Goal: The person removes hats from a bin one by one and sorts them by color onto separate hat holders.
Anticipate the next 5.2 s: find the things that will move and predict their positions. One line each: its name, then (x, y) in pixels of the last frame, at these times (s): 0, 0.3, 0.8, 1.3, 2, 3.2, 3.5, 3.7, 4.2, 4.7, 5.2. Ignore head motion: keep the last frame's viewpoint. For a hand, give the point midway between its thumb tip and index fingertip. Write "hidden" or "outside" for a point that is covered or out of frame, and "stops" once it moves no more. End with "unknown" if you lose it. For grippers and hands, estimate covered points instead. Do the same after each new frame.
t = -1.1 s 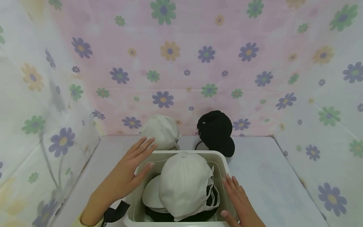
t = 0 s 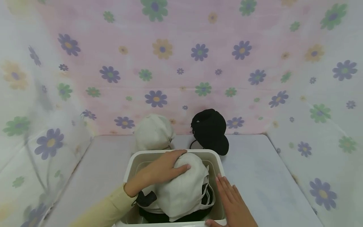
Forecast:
white baseball cap: (180, 187) (181, 188) (179, 187) (179, 186) (179, 178) (150, 139) (144, 114) (148, 109) (160, 122) (160, 129) (159, 131)
left hand: (185, 158) (187, 161) (184, 158) (184, 156) (177, 148) (129, 107) (123, 83) (133, 77) (150, 102) (155, 113) (157, 115)

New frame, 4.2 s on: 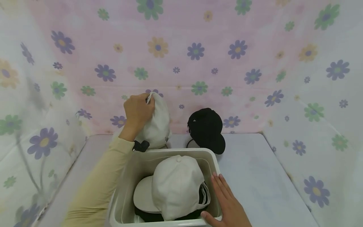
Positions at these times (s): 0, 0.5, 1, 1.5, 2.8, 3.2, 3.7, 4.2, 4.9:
white baseball cap: (155, 121) (156, 128) (156, 130) (155, 129) (144, 132) (141, 133) (143, 132) (141, 127) (144, 131)
left hand: (145, 101) (151, 112) (153, 114) (149, 118) (110, 144) (110, 145) (117, 142) (114, 136) (120, 145)
right hand: (201, 192) (201, 192) (202, 192) (202, 192) (167, 142) (162, 126) (162, 124) (157, 118) (157, 129)

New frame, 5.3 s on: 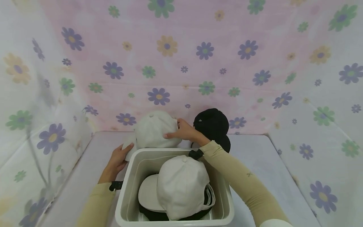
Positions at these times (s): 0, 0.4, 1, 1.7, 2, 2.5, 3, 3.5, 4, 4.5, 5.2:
white baseball cap: (180, 187) (180, 187) (180, 187) (180, 187) (180, 187) (180, 187) (186, 194) (185, 190) (184, 190) (184, 189) (185, 185)
left hand: (129, 143) (132, 148) (114, 152) (149, 129) (179, 134) (199, 159) (198, 168) (192, 162) (190, 165) (191, 159) (190, 156)
right hand: (162, 130) (167, 132) (187, 160) (211, 202) (208, 197) stops

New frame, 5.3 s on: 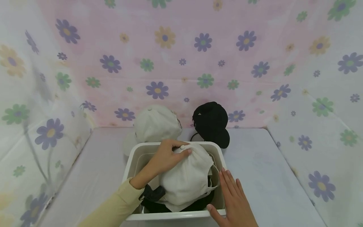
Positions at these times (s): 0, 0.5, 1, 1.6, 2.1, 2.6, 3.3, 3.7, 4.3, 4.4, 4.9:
white baseball cap: (185, 176) (184, 170) (174, 150) (159, 113) (158, 122) (159, 121) (158, 124) (159, 123) (153, 124) stops
left hand: (189, 149) (185, 142) (165, 119) (154, 86) (153, 99) (153, 98) (150, 105) (146, 110) (129, 117) (128, 122) (120, 134)

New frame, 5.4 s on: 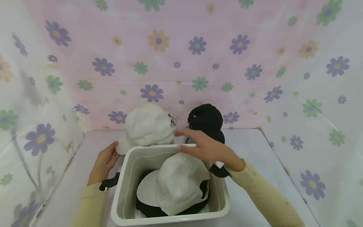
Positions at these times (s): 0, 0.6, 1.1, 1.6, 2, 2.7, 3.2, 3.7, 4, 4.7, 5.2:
white baseball cap: (179, 183) (179, 183) (179, 183) (179, 183) (179, 183) (179, 183) (179, 183) (179, 183) (179, 183) (179, 183) (183, 192)
left hand: (116, 141) (118, 139) (113, 133) (115, 132) (117, 136) (120, 145) (120, 158) (110, 144) (122, 127) (192, 156) (201, 170)
right hand: (172, 139) (162, 121) (162, 115) (158, 120) (159, 125) (164, 130) (174, 134) (194, 168) (208, 176) (210, 191) (205, 190)

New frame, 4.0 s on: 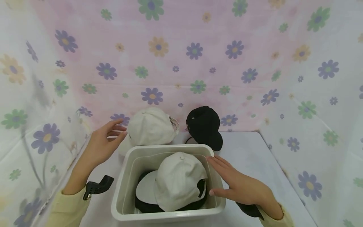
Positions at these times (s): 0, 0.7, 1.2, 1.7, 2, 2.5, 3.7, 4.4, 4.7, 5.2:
white baseball cap: (176, 182) (176, 182) (180, 190) (181, 188) (180, 186) (180, 183) (181, 177) (181, 173) stops
left hand: (123, 127) (188, 154) (198, 168) (193, 163) (189, 164) (183, 163) (183, 154) (183, 148) stops
right hand: (204, 173) (207, 188) (201, 188) stops

